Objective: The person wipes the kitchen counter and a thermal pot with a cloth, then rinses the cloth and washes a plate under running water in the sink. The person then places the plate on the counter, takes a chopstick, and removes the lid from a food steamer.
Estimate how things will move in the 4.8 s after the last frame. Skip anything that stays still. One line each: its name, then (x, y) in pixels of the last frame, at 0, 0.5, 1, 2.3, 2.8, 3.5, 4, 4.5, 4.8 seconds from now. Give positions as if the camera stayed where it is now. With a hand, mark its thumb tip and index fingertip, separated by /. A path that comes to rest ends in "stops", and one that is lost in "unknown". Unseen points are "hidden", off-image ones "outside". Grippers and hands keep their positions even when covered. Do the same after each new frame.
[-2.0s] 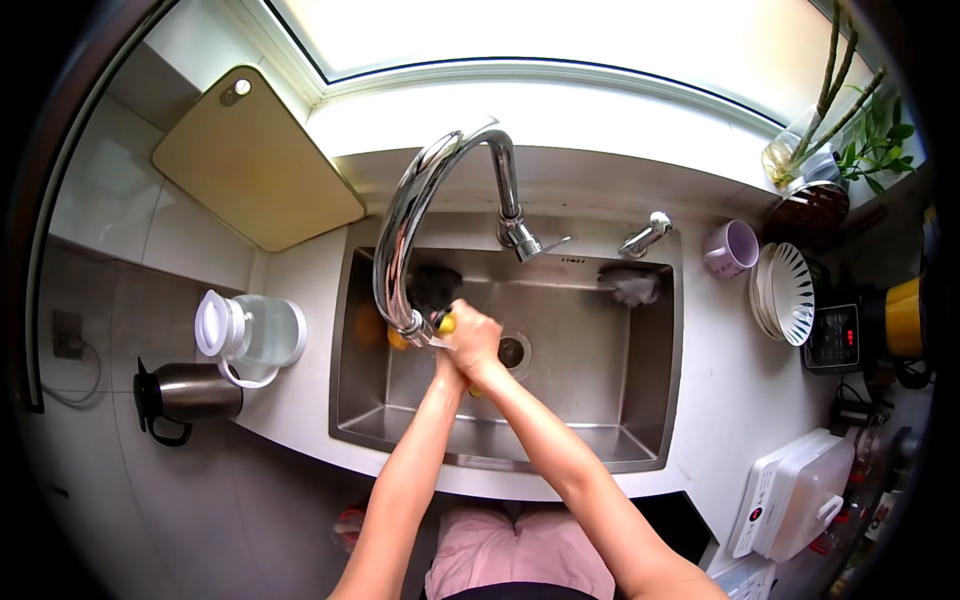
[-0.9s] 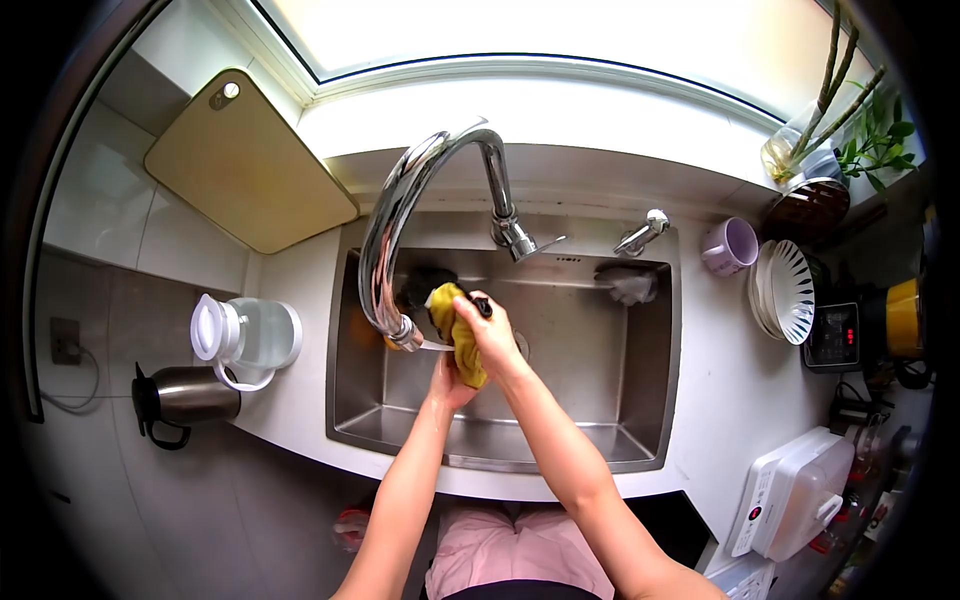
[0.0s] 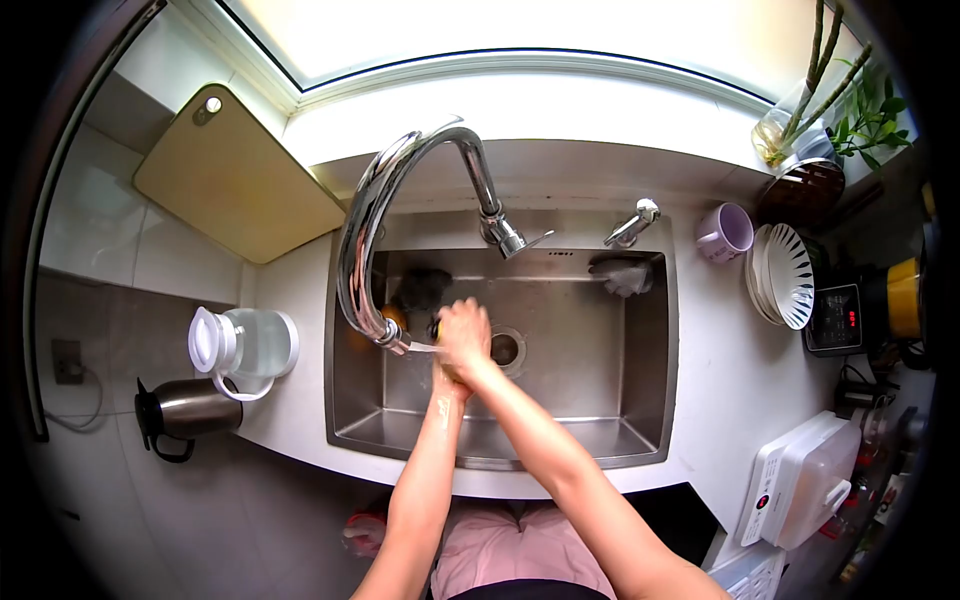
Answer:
yellow and dark gray cloth: (437, 330) (457, 357) (431, 335) (446, 334) (430, 333) (420, 362) (494, 311) (461, 353) (497, 380)
left hand: (444, 331)/(465, 324) (439, 348)/(456, 340) (424, 334)/(449, 324) (438, 325)/(459, 315) (426, 362)/(416, 342) (430, 370)/(420, 357) (471, 319)/(470, 307) (450, 353)/(460, 330) (477, 372)/(483, 356)
right hand: (440, 336)/(445, 326) (446, 297)/(459, 291) (426, 344)/(436, 333) (429, 353)/(446, 317) (428, 345)/(435, 333) (414, 306)/(428, 308) (533, 314)/(539, 297) (512, 254)/(540, 224) (501, 334)/(478, 343)

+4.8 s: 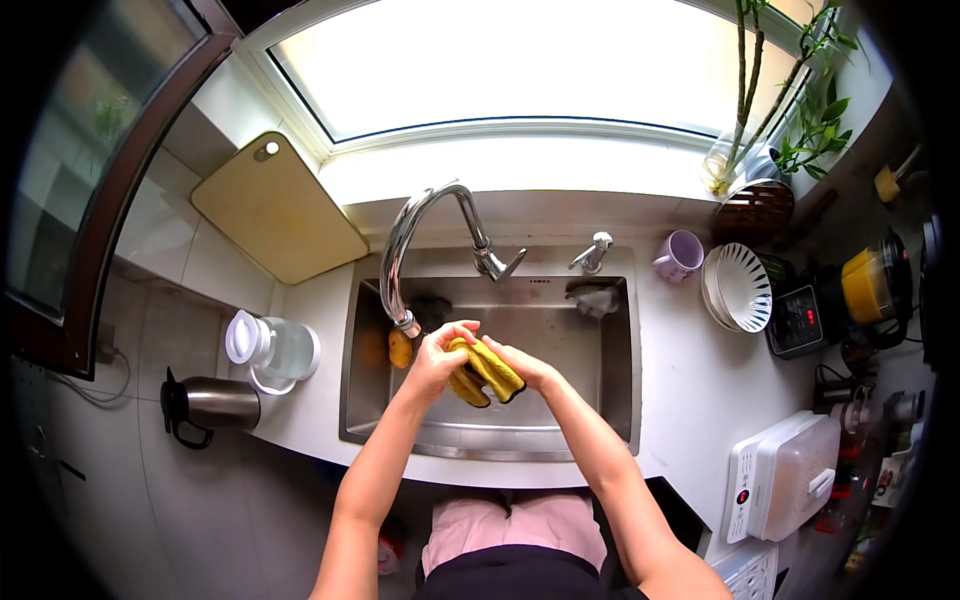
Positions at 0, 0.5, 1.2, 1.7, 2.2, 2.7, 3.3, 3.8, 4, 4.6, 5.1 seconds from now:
yellow and dark gray cloth: (483, 371) (503, 358) (503, 383) (516, 393) (510, 372) (506, 362) (550, 370) (536, 433) (531, 419) (509, 363) (502, 355)
left hand: (467, 359)/(472, 346) (471, 374)/(496, 337) (480, 371)/(492, 349) (492, 395)/(522, 390) (491, 365)/(493, 359) (518, 377)/(512, 371) (510, 422)/(529, 377) (534, 390)/(546, 401) (521, 381)/(536, 384) (497, 346)/(495, 350) (499, 354)/(497, 345)
right hand: (486, 336)/(470, 347) (498, 378)/(494, 372) (498, 388)/(483, 362) (526, 415)/(507, 411) (516, 394)/(516, 365) (516, 350)/(516, 346) (547, 379)/(544, 375) (533, 458)/(505, 447) (513, 454)/(510, 416) (512, 374)/(511, 349) (510, 360)/(513, 344)

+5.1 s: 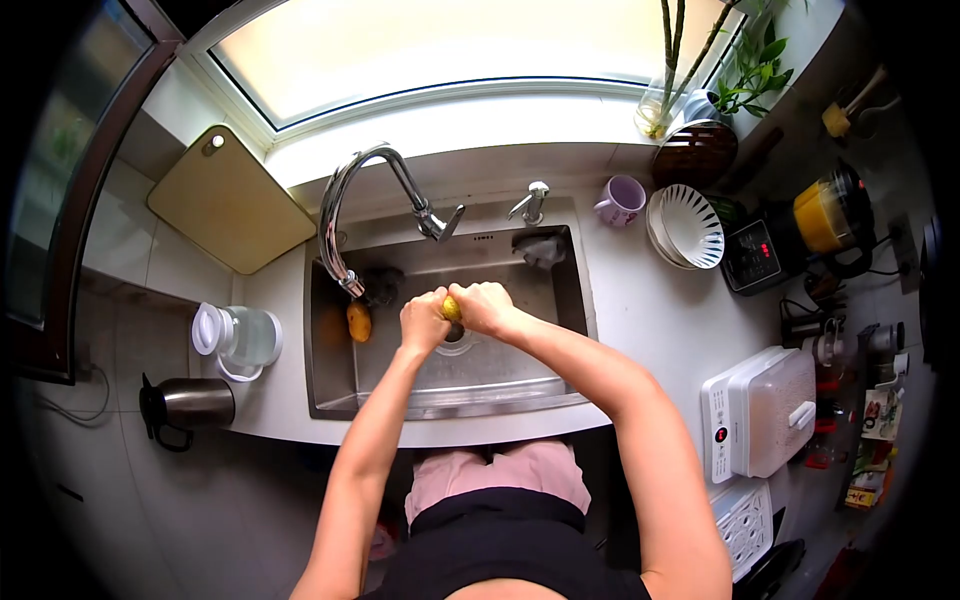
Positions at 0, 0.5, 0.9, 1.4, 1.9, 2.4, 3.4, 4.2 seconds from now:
yellow and dark gray cloth: (450, 309) (455, 323) (501, 345) (395, 366) (241, 462) (212, 456) (141, 426) (158, 435)
left hand: (447, 309)/(444, 300) (450, 331)/(445, 313) (463, 344)/(451, 328) (360, 367)/(364, 361) (230, 488)/(231, 486) (181, 465)/(169, 460) (174, 436)/(166, 432) (181, 437)/(172, 429)
right hand: (459, 313)/(460, 298) (469, 322)/(466, 308) (494, 352)/(505, 330) (417, 363)/(405, 347) (245, 413)/(230, 400) (209, 440)/(206, 427) (145, 436)/(132, 412) (163, 446)/(154, 422)

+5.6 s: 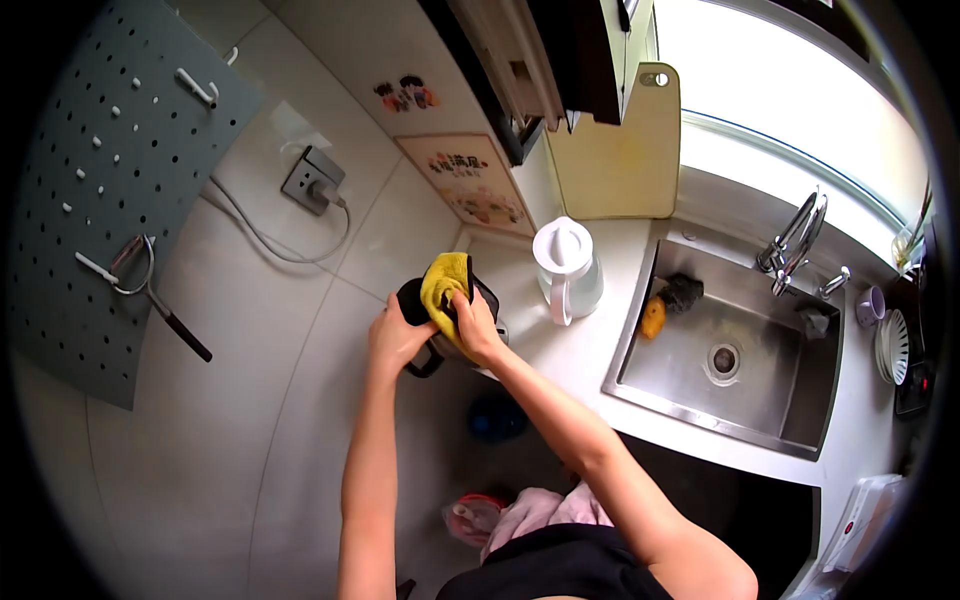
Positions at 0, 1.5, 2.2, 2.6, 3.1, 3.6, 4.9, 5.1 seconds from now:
yellow and dark gray cloth: (449, 294) (512, 325) (511, 317) (485, 289) (513, 323) (458, 278) (504, 330) (483, 355)
steel thermal pot with black lid: (439, 322) (468, 318) (465, 312) (464, 311) (472, 320) (479, 332) (472, 317) (469, 315)
left hand: (438, 318)/(399, 296) (421, 314)/(443, 269) (466, 301)/(417, 281) (456, 330)/(444, 276) (438, 345)/(457, 280) (469, 331)/(441, 283) (455, 330)/(451, 283) (453, 328)/(450, 281)
right hand: (463, 293)/(461, 287) (512, 296)/(507, 310) (508, 296)/(507, 309) (485, 296)/(483, 280) (506, 321)/(515, 308) (462, 259)/(471, 263) (505, 305)/(513, 294) (497, 317)/(496, 302)

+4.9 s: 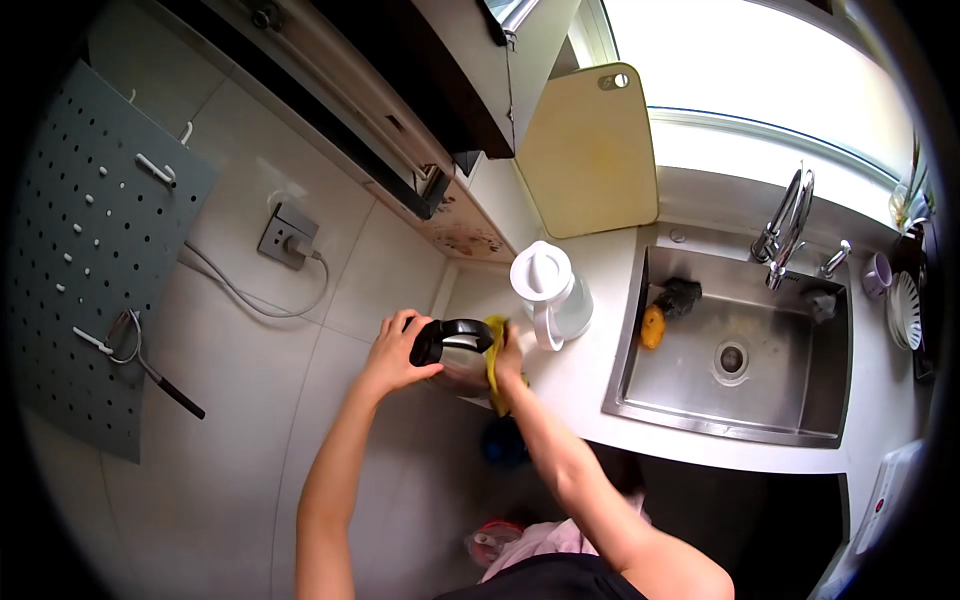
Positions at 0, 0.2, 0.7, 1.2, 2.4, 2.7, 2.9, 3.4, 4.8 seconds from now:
yellow and dark gray cloth: (497, 361) (477, 388) (478, 386) (470, 378) (477, 362) (491, 363) (505, 394) (494, 342) (482, 327)
steel thermal pot with black lid: (458, 354) (454, 352) (449, 353) (449, 353) (444, 348) (448, 349) (452, 359) (429, 340) (417, 341)
left hand: (439, 369)/(430, 324) (437, 367)/(429, 322) (437, 368)/(429, 324) (434, 366)/(427, 322) (439, 352)/(430, 318) (437, 357)/(430, 319) (428, 362)/(435, 332) (415, 383)/(380, 356) (405, 361)/(381, 342)
right hand: (494, 336)/(502, 324) (486, 350)/(484, 335) (482, 371)/(486, 355) (461, 393)/(469, 366) (444, 343)/(440, 329) (461, 367)/(460, 351) (515, 376)/(518, 363) (491, 341)/(502, 321) (459, 308)/(452, 316)

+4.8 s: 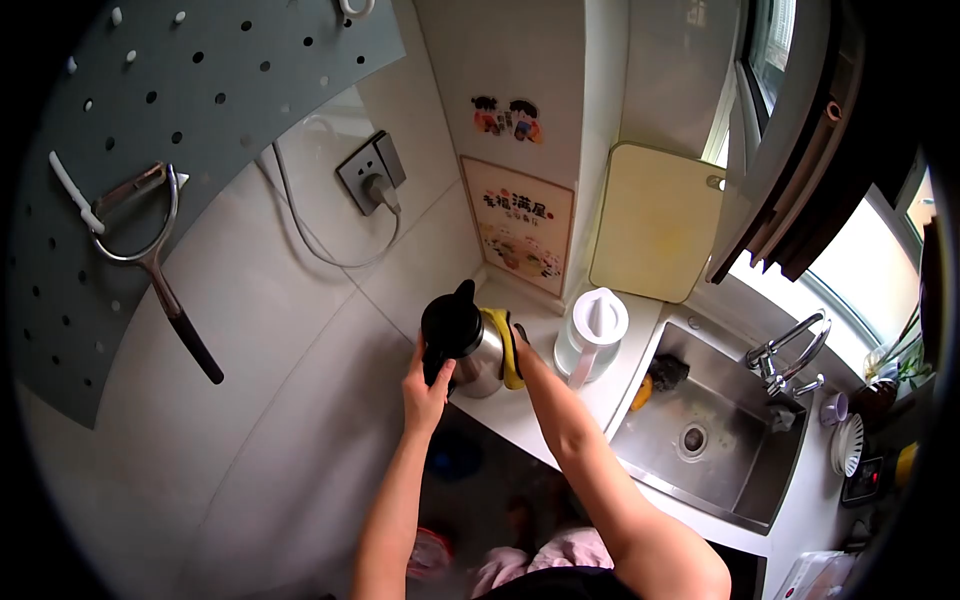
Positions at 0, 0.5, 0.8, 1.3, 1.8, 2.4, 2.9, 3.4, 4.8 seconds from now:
yellow and dark gray cloth: (506, 343) (474, 349) (433, 346) (559, 423) (629, 339) (603, 342) (593, 351) (608, 395) (604, 423)
steel thermal pot with black lid: (463, 342) (452, 352) (463, 373) (464, 351) stops
glass pitcher with white lid: (591, 336) (591, 336) (591, 336) (591, 336) (585, 325) (559, 362) (563, 383) (584, 359) (537, 349)
left hand: (452, 361)/(426, 330) (458, 384)/(422, 349) (460, 382)/(439, 361) (459, 407)/(427, 383) (598, 356)/(576, 332) (555, 373)/(545, 360) (548, 385)/(550, 364) (597, 378)/(577, 362) (534, 383)/(520, 354)
right hand: (491, 317)/(477, 321) (475, 367)/(473, 334) (429, 345)/(426, 315) (588, 411)/(565, 413) (641, 334)/(630, 320) (610, 336)/(595, 341) (573, 337)/(560, 345) (596, 395)/(608, 378) (600, 420)/(611, 401)

